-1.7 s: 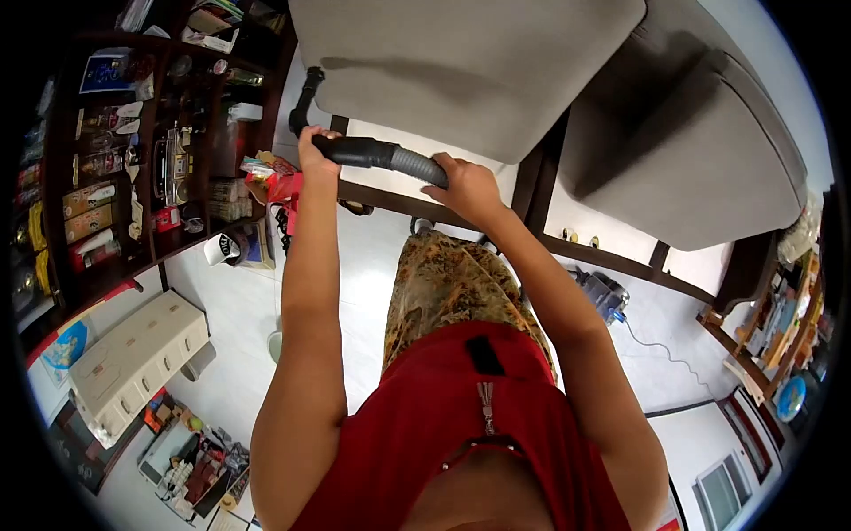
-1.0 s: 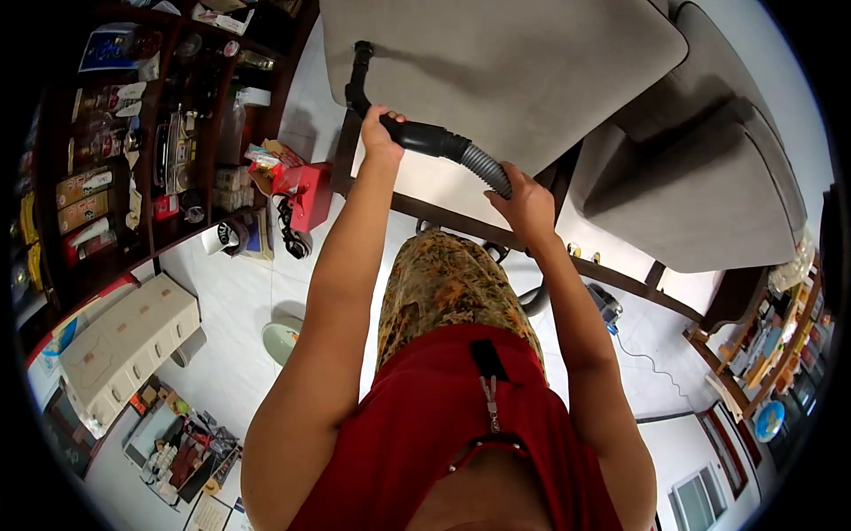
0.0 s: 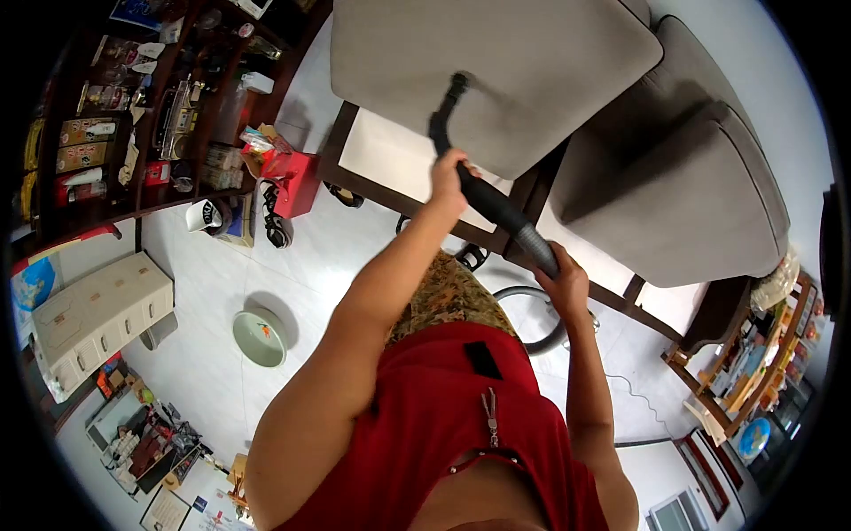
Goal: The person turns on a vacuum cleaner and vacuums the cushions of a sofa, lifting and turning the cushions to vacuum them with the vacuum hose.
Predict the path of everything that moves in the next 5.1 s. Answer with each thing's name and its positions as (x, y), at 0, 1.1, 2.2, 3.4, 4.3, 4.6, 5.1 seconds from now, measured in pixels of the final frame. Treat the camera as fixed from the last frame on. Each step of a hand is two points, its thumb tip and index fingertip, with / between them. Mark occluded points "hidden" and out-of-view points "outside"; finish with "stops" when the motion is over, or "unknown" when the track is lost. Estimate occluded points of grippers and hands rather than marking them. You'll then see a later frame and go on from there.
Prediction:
vacuum hose with black handle and nozzle: (492, 204) (417, 131) (380, 144) (498, 199) (378, 150) (342, 117) (405, 150)
left hand: (463, 152)/(459, 158) (386, 98)/(384, 103) (351, 111)/(346, 118) (469, 161)/(465, 166) (350, 121)/(349, 127) (316, 98)/(316, 104) (377, 126)/(377, 131)
right hand: (534, 268)/(550, 243) (461, 183)/(479, 159) (432, 194)/(446, 164) (532, 256)/(550, 233) (431, 196)/(441, 167) (387, 145)/(397, 120) (444, 190)/(459, 163)

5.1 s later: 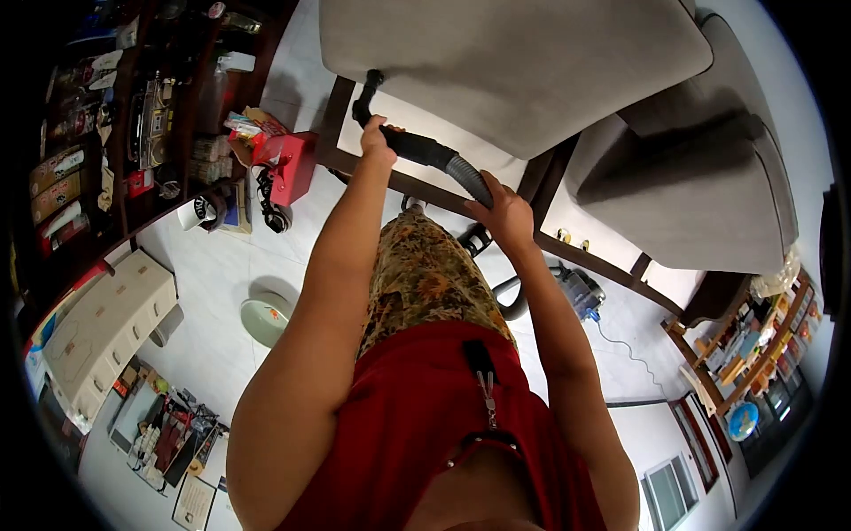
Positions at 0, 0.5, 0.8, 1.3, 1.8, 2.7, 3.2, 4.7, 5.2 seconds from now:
vacuum hose with black handle and nozzle: (420, 150) (516, 220) (524, 245) (359, 148) (376, 129) (506, 214) (459, 213) (454, 177) (523, 224)
left hand: (382, 116)/(383, 121) (486, 176)/(483, 183) (507, 198)/(503, 205) (323, 121)/(324, 128) (346, 109)/(344, 114) (474, 181)/(462, 182) (426, 177)/(416, 178) (417, 157)/(415, 160) (490, 194)/(478, 192)
right hand: (469, 205)/(486, 172) (549, 283)/(569, 256) (560, 310)/(576, 284) (427, 193)/(431, 158) (431, 165)/(437, 132) (545, 270)/(559, 242) (513, 264)/(520, 232) (504, 222)/(507, 192) (565, 272)/(575, 248)

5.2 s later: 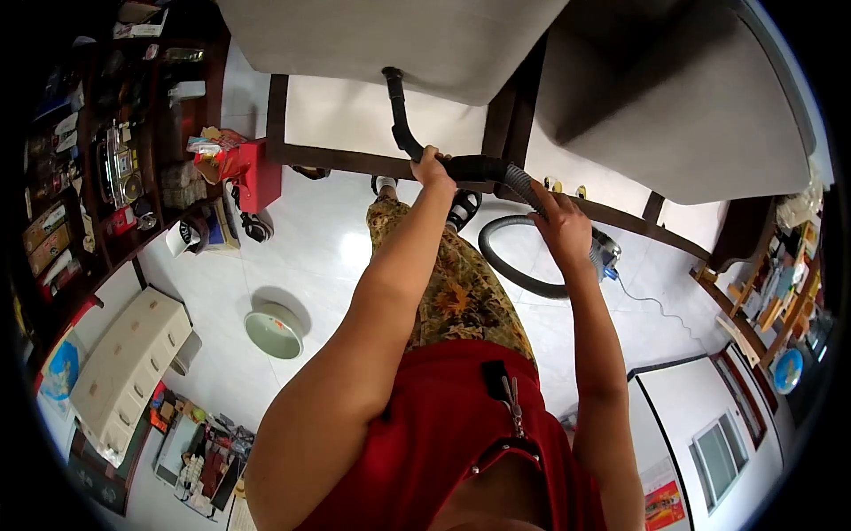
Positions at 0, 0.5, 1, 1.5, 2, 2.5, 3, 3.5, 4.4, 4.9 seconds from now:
vacuum hose with black handle and nozzle: (472, 169) (536, 214) (436, 182) (503, 185) (487, 213) (486, 180) (545, 220) (552, 95) outside hidden
left hand: (434, 146)/(422, 148) (508, 173)/(495, 169) (396, 158)/(398, 158) (462, 159)/(455, 159) (451, 177)/(447, 180) (451, 156)/(448, 162) (534, 159)/(518, 152) (560, 29)/(516, 12) outside unknown
right hand: (534, 216)/(537, 181) (584, 277)/(597, 248) (509, 223)/(513, 193) (558, 234)/(567, 205) (547, 263)/(554, 233) (544, 229)/(553, 201) (560, 280)/(587, 249) (561, 118)/(589, 64) outside unknown

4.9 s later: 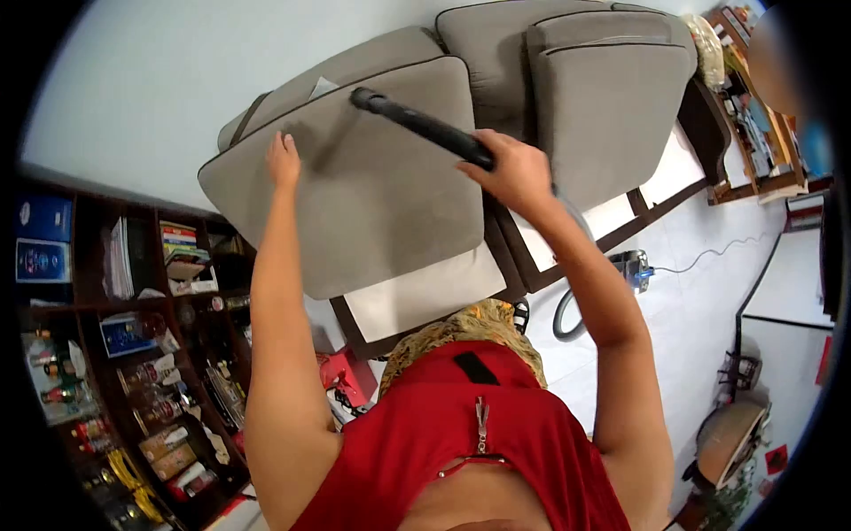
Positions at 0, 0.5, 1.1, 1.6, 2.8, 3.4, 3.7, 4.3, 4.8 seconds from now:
vacuum hose with black handle and nozzle: (459, 143) (505, 109) (577, 162) (554, 242) (666, 241) (656, 251) (556, 339) (613, 262) (705, 243)
large grey sofa seat cushion: (359, 177) (366, 176) (365, 200) (369, 222) (372, 246) (376, 283) (376, 284) (373, 275) (384, 262)
left hand: (288, 136)/(277, 131) (318, 128)/(294, 106) (317, 188)/(289, 163) (294, 216)/(287, 202) (309, 274)/(300, 266) (329, 339)/(311, 342) (319, 352)/(302, 347) (314, 340)/(294, 335) (308, 322)/(288, 313)
right hand: (465, 166)/(476, 139) (511, 137)/(531, 124) (607, 214)/(614, 206) (578, 283)/(588, 249) (713, 317)/(711, 290) (693, 281)/(694, 263) (614, 376)/(614, 319) (659, 304)/(660, 280) (736, 297)/(733, 292)

